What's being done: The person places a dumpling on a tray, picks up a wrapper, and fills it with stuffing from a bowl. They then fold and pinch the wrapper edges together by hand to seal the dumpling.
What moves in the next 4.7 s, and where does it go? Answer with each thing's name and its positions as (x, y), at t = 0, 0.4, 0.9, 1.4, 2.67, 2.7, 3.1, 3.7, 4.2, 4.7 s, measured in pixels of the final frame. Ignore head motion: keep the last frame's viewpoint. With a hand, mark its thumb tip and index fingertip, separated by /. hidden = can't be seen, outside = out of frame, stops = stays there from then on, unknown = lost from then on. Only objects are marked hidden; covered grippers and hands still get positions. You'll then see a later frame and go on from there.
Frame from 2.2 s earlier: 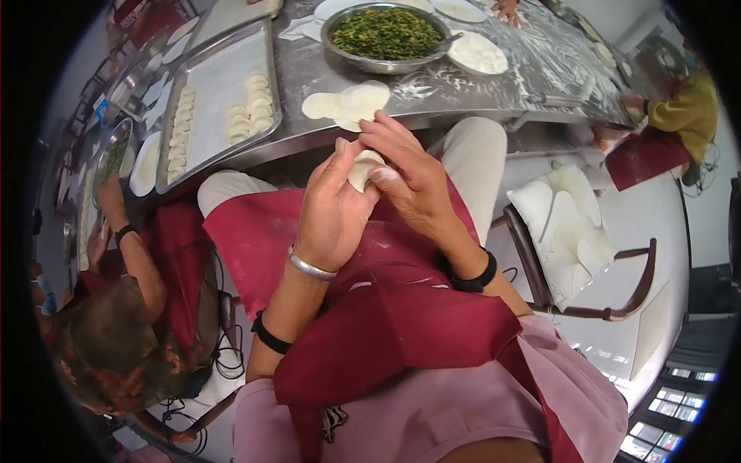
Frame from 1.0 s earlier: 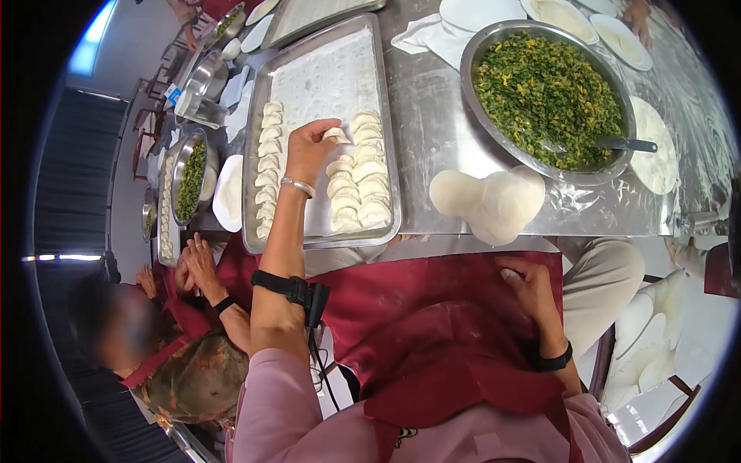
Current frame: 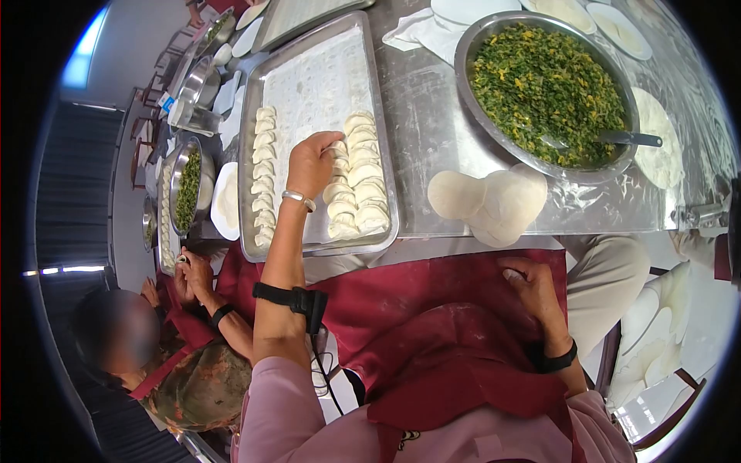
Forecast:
round dough wrapper: (454, 194) (454, 194) (454, 194) (466, 199) (464, 205) (465, 206) (479, 245) (498, 279) (498, 312) (491, 261)
left hand: (327, 153)/(341, 138) (324, 157)/(341, 138) (342, 152)/(348, 126) (458, 196)/(469, 177) (456, 198)/(451, 189) (457, 198)/(451, 190) (483, 233)/(485, 226) (483, 288)/(489, 270) (506, 323)/(515, 290) (485, 272)/(502, 247)
right hand: (507, 275)/(503, 263) (508, 274)/(504, 264) (508, 277)/(506, 267) (509, 284)/(508, 274) (505, 290)/(503, 282) (504, 291)/(502, 283) (501, 296)/(494, 271) (524, 272)/(514, 262) (498, 299)/(489, 284) (510, 266)/(508, 240)

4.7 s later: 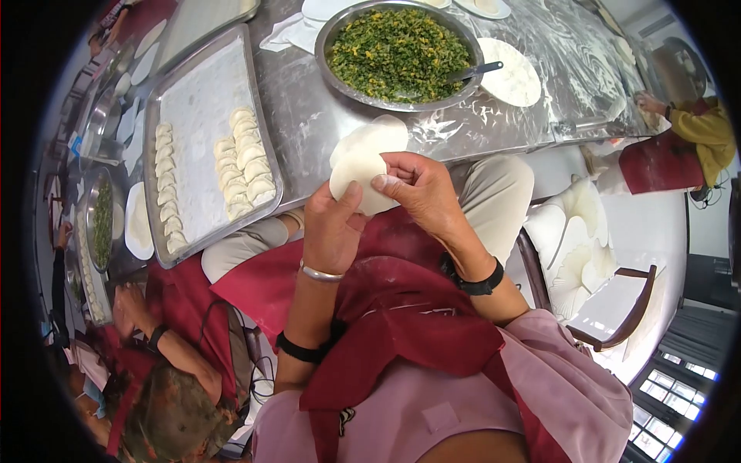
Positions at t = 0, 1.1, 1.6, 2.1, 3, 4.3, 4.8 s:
round dough wrapper: (362, 183) (388, 222) (387, 221) (382, 220) (352, 162) (350, 77) (351, 78)
flat metal filling spatula: (477, 71) (454, 74) (445, 59) (439, 68) (402, 72) (407, 57) (376, 84)
left hand: (355, 184)/(366, 165) (387, 218)/(400, 205) (387, 219)/(399, 204) (379, 218)/(392, 201) (345, 159)/(354, 138) (319, 55)/(346, 50) (318, 50)/(350, 48)
right hand: (376, 177)/(372, 163) (461, 69)/(459, 64) (449, 57)/(447, 50) (451, 58)/(445, 58) (416, 58)/(412, 61) (450, 54)/(437, 51) (409, 115)/(400, 97)

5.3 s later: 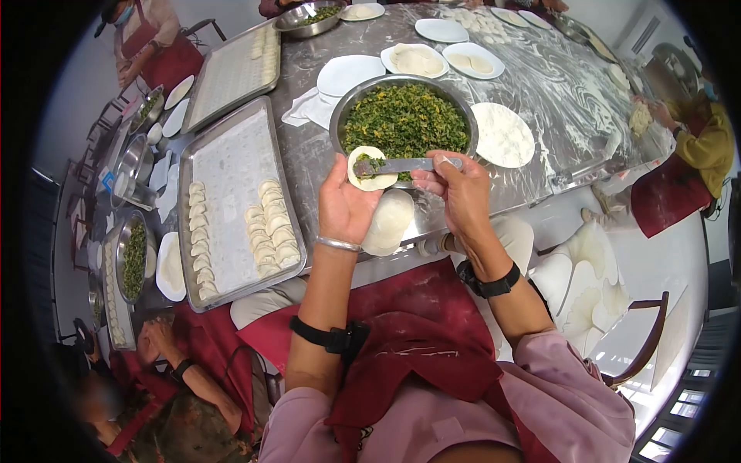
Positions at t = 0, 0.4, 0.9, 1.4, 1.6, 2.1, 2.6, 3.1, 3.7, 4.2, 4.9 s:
round dough wrapper: (370, 168) (369, 174) (365, 175) (367, 172) (371, 173) (367, 171) (372, 178) (382, 185) (387, 204) (377, 205) (369, 198)
flat metal filling spatula: (405, 166) (408, 167) (422, 153) (436, 154) (425, 160) (425, 168) (464, 150) stops
left hand: (337, 154)/(365, 146) (337, 160)/(365, 152) (332, 163)/(359, 153) (333, 161)/(358, 152) (338, 160)/(362, 150) (333, 160)/(359, 151) (338, 167)/(364, 159) (350, 171)/(378, 164) (360, 193)/(387, 179) (383, 211)/(381, 186) (368, 208)/(359, 182)
right hand: (438, 156)/(430, 156) (446, 156)/(437, 155) (458, 151)/(448, 146) (461, 160)/(457, 151) (453, 160)/(446, 152) (463, 162)/(455, 156) (478, 143)/(479, 142) (477, 150)/(487, 132) (404, 219)/(403, 205) (388, 203)/(388, 189) (383, 211)/(388, 189)

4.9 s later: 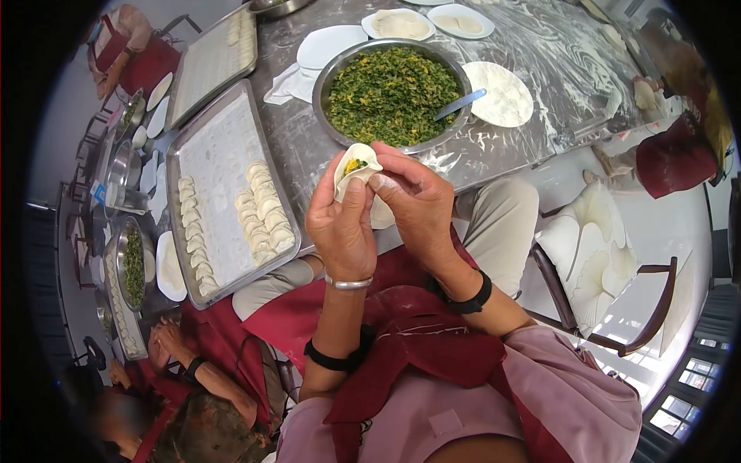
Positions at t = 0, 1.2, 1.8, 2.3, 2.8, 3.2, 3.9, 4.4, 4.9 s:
round dough wrapper: (357, 169) (368, 184) (371, 190) (369, 200) (370, 201) (361, 192) (367, 194) (370, 199) (371, 208)
left hand: (355, 180)/(344, 153) (367, 190)/(360, 162) (374, 195)/(370, 164) (371, 206)/(373, 176) (375, 210)/(367, 172) (363, 201)/(357, 170) (370, 202)/(364, 170) (380, 209)/(369, 172) (379, 215)/(379, 180)
right hand: (374, 181)/(377, 157) (380, 186)/(381, 170) (382, 190)/(378, 165) (380, 205)/(375, 192) (382, 199)/(377, 180) (374, 197)/(375, 181) (377, 203)/(369, 178) (381, 208)/(375, 195) (373, 217)/(367, 196)

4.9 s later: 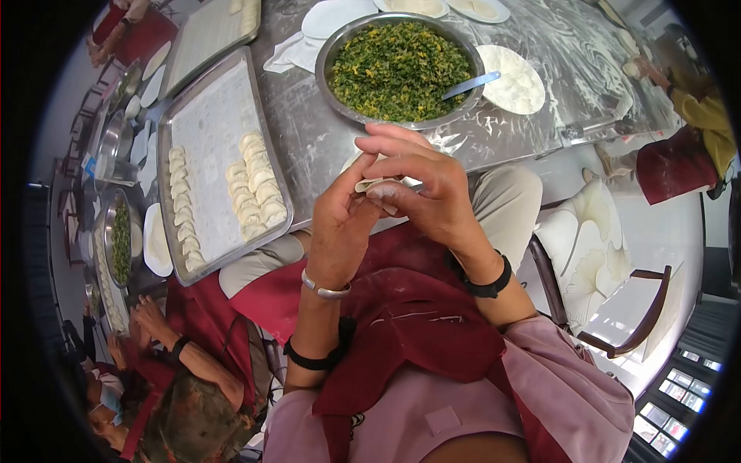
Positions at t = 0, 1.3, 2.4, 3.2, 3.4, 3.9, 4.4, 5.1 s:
round dough wrapper: (374, 184) (366, 200) (352, 203) (353, 203) (352, 202) (355, 205) (358, 215) (359, 230)
left hand: (383, 193)/(385, 155) (364, 215)/(364, 174) (366, 211)/(354, 171) (336, 209)/(347, 169) (324, 202)/(345, 163) (330, 208)/(348, 169) (326, 205)/(358, 173) (316, 210)/(354, 194)
right hand: (376, 194)/(371, 170) (355, 218)/(336, 195) (345, 215)/(334, 173) (352, 199)/(335, 162) (350, 199)/(340, 157) (361, 196)/(353, 179) (357, 207)/(350, 197) (361, 226)/(349, 217)

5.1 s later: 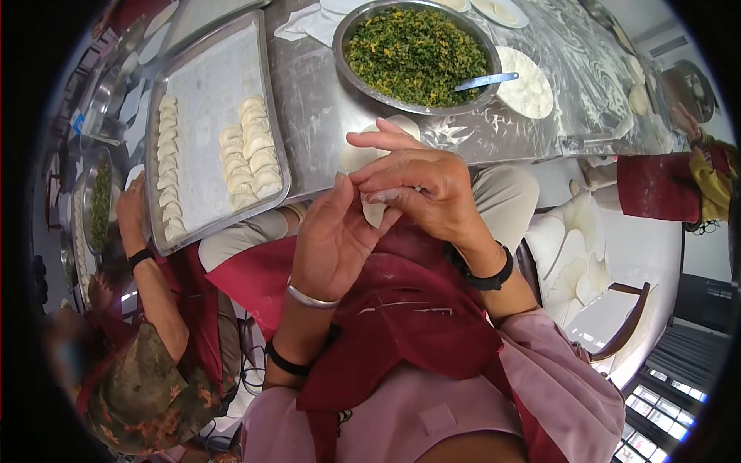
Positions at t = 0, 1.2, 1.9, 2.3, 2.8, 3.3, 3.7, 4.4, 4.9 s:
round dough wrapper: (374, 206) (377, 197) (377, 197) (380, 208) (370, 201) (373, 182) (369, 192) (365, 202) (369, 195)
left hand: (329, 180)/(372, 167) (369, 197)/(372, 167) (373, 196)/(377, 164) (376, 207)/(377, 178) (378, 212)/(371, 176) (316, 194)/(363, 159) (334, 186)/(363, 161) (322, 176)/(364, 162) (324, 174)/(371, 162)
right hand: (378, 202)/(366, 191) (374, 188)/(369, 177) (370, 198)/(364, 179) (369, 210)/(357, 190) (361, 216)/(346, 184) (364, 192)/(360, 146) (361, 199)/(348, 156) (365, 206)/(355, 180) (372, 199)/(360, 170)

